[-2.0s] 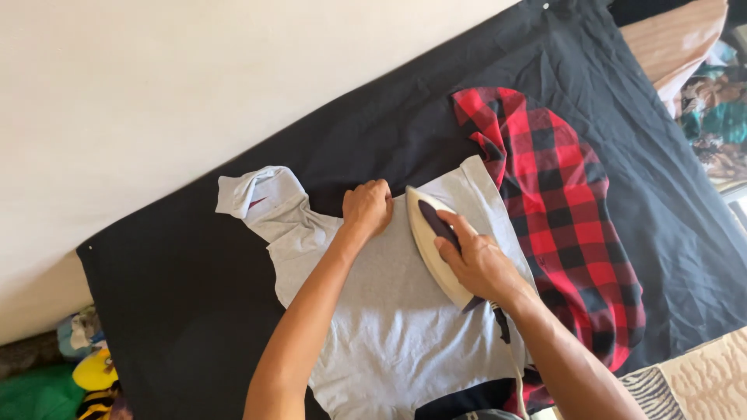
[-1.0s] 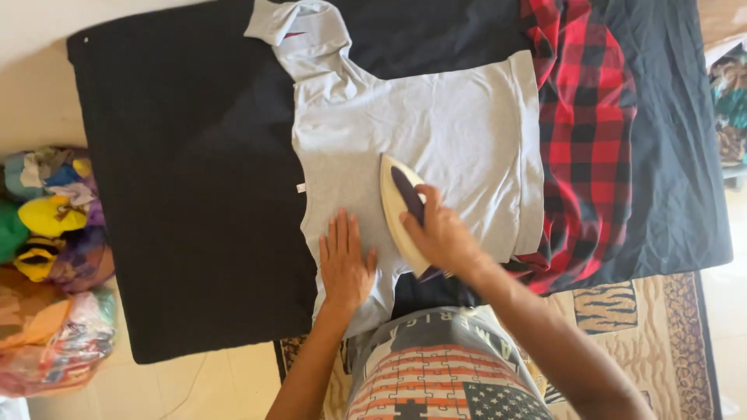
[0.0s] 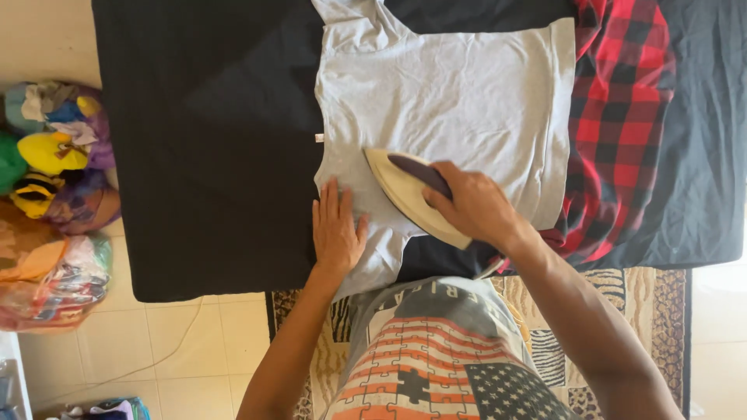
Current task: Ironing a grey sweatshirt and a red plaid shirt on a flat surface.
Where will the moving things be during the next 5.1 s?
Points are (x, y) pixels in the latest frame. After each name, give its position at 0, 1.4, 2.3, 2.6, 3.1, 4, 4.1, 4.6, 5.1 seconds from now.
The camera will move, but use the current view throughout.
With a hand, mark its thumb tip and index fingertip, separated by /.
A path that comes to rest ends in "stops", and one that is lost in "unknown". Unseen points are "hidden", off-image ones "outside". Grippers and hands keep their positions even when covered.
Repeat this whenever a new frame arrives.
cream and purple iron: (417, 194) (398, 212) (354, 212) (342, 203) (344, 203) (469, 226) (467, 217) (506, 236) (504, 218)
left hand: (367, 217)/(349, 190) (361, 258)/(342, 246) (358, 249)/(316, 232) (359, 251)/(321, 234) (363, 256)/(324, 236) (387, 220)/(363, 185) (386, 220)/(363, 184) (384, 217)/(361, 180) (376, 205)/(356, 168)
right hand: (430, 194)/(436, 170) (396, 215)/(413, 201) (357, 222)/(376, 207) (352, 215)/(366, 199) (350, 209)/(365, 195) (454, 235)/(468, 229) (454, 229)/(469, 225) (489, 242)/(497, 238) (484, 222)/(487, 217)

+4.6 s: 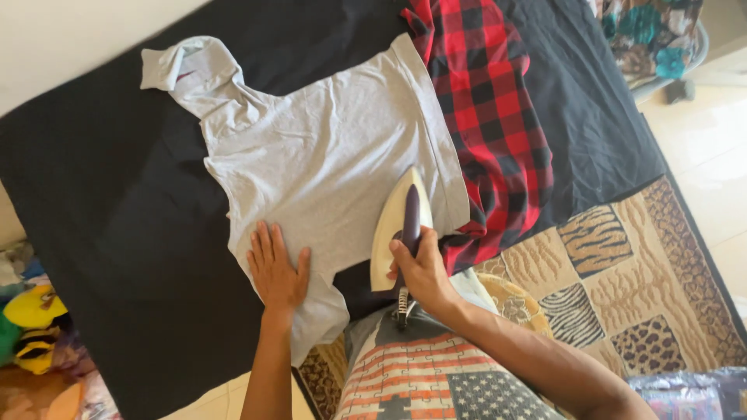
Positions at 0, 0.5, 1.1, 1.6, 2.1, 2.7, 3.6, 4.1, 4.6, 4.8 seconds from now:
cream and purple iron: (402, 229) (392, 213) (418, 215) (559, 232) (588, 88) (576, 118) (601, 116) stops
grey sweatshirt with red plaid bottom: (362, 163) (362, 163) (362, 163) (362, 163) (346, 169) (344, 177) (361, 182) (344, 185) (290, 201) (288, 204)
left hand: (309, 250)/(275, 226) (298, 243)/(267, 217) (293, 243)/(263, 216) (297, 253)/(260, 227) (305, 271)/(269, 250) (224, 245)/(188, 251) (377, 90)/(362, 72) (317, 80)/(313, 74) (230, 121)/(207, 91) (309, 120)/(317, 78)
right hand: (395, 239)/(406, 230) (383, 223)/(390, 216) (414, 226)/(418, 222) (582, 252)/(585, 244) (599, 116)/(607, 105) (563, 150)/(572, 141) (502, 236)/(533, 223) (411, 247)/(411, 237) (399, 222)/(406, 198) (433, 221)/(451, 199)

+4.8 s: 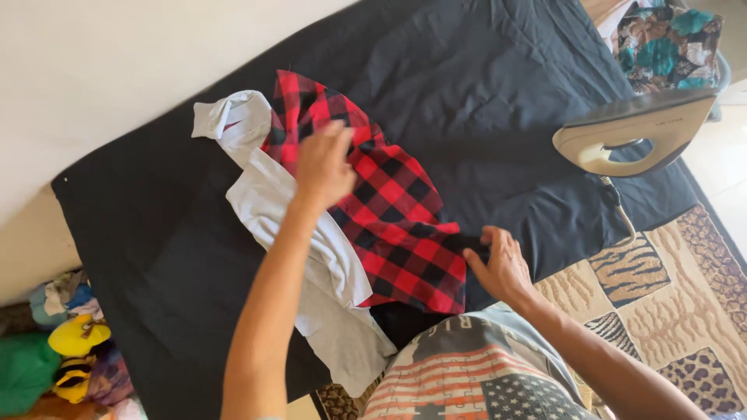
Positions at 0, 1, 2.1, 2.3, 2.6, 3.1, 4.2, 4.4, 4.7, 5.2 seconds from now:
cream and purple iron: (633, 134) (633, 134) (633, 134) (632, 133) (497, 177) (441, 207) (471, 213) (463, 214) (457, 246) (578, 193)
grey sweatshirt with red plaid bottom: (327, 243) (360, 197) (358, 205) (358, 205) (347, 203) (336, 202) (364, 203) stops
left hand: (344, 167)/(350, 132) (437, 148)/(425, 113) (466, 291)/(467, 254) (440, 253)/(430, 234) (403, 193)/(376, 194) (383, 212)/(378, 219) (422, 240)/(407, 234) (430, 249)/(413, 240) stops
right hand: (466, 254)/(483, 232) (499, 227)/(523, 200) (602, 191)/(656, 182) (627, 166)/(637, 161) (510, 178)/(526, 172) (442, 207)/(460, 194) (476, 210)/(495, 202) (465, 215)/(484, 208) (461, 250)/(485, 245) (570, 197)/(598, 198)

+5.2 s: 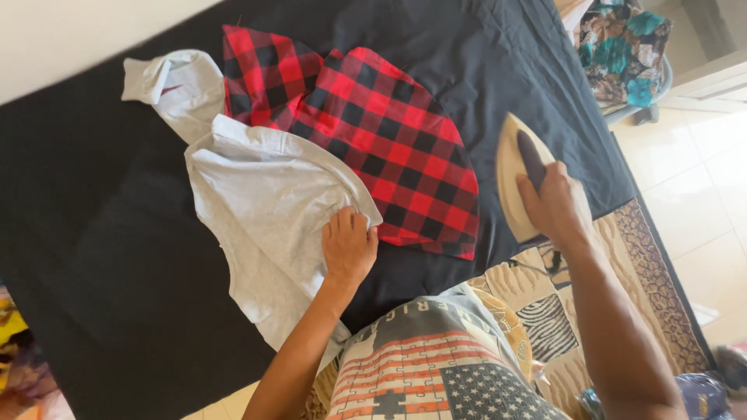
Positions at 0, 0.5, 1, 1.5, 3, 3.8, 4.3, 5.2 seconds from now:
cream and purple iron: (524, 175) (376, 167) (473, 77) (510, 57) (493, 75) (423, 136) (411, 110) (368, 136)
grey sweatshirt with red plaid bottom: (315, 181) (315, 181) (315, 181) (315, 181) (333, 194) stops
left hand: (377, 225)/(362, 219) (382, 224)/(365, 196) (384, 230)/(365, 201) (439, 237)/(439, 226) (338, 187)/(337, 183) (336, 197)/(323, 190) (312, 134)/(265, 103) (250, 92)/(251, 96)
right hand: (516, 179)/(541, 181) (373, 169)/(388, 153) (473, 61)/(498, 58) (453, 137)/(472, 125) (487, 67)/(516, 60) (419, 134)/(441, 127) (410, 121)/(430, 113) (373, 134)/(389, 119)

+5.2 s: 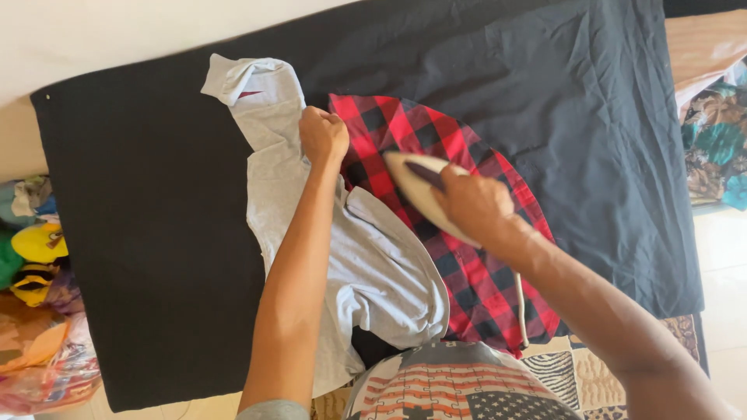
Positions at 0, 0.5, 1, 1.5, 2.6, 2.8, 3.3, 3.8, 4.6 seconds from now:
cream and purple iron: (434, 191) (431, 184) (398, 189) (395, 185) (393, 194) (390, 198) (377, 157) (372, 137) (449, 133)
left hand: (329, 117)/(328, 119) (337, 114)/(330, 110) (345, 173)/(331, 165) (343, 210)/(332, 204) (348, 229)/(342, 216) (347, 226)/(340, 220) stops
right hand: (439, 191)/(459, 179) (441, 188)/(458, 178) (404, 197)/(417, 182) (396, 190)/(410, 177) (395, 199)/(409, 184) (392, 206)/(403, 189) (373, 150)/(392, 139) (365, 120)/(387, 112) (435, 135)/(461, 129)

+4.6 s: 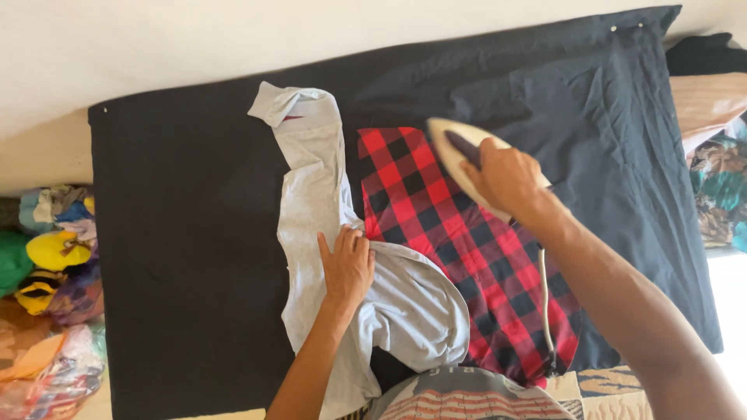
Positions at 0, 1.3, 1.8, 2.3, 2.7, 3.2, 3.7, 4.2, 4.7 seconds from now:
cream and purple iron: (476, 163) (678, 265) (674, 275) (681, 257) stops
grey sweatshirt with red plaid bottom: (394, 266) (394, 266) (394, 266) (408, 253) (478, 222) (451, 227) (457, 228) (467, 239) (462, 224)
left hand: (373, 251)/(366, 245) (380, 249)/(367, 237) (403, 192)/(391, 175) (412, 128)/(399, 128) (525, 35)/(514, 33) (418, 151)/(404, 126) (330, 343)/(315, 336) (342, 301)/(331, 303) (337, 244)/(328, 242)
right hand: (465, 165)/(490, 160) (703, 292)/(714, 292) (675, 318)/(698, 306) (547, 309)/(578, 303) (619, 302)/(631, 307) (562, 314)/(621, 296) (597, 341)/(597, 331) (485, 286)/(491, 265) (472, 138)/(476, 138)

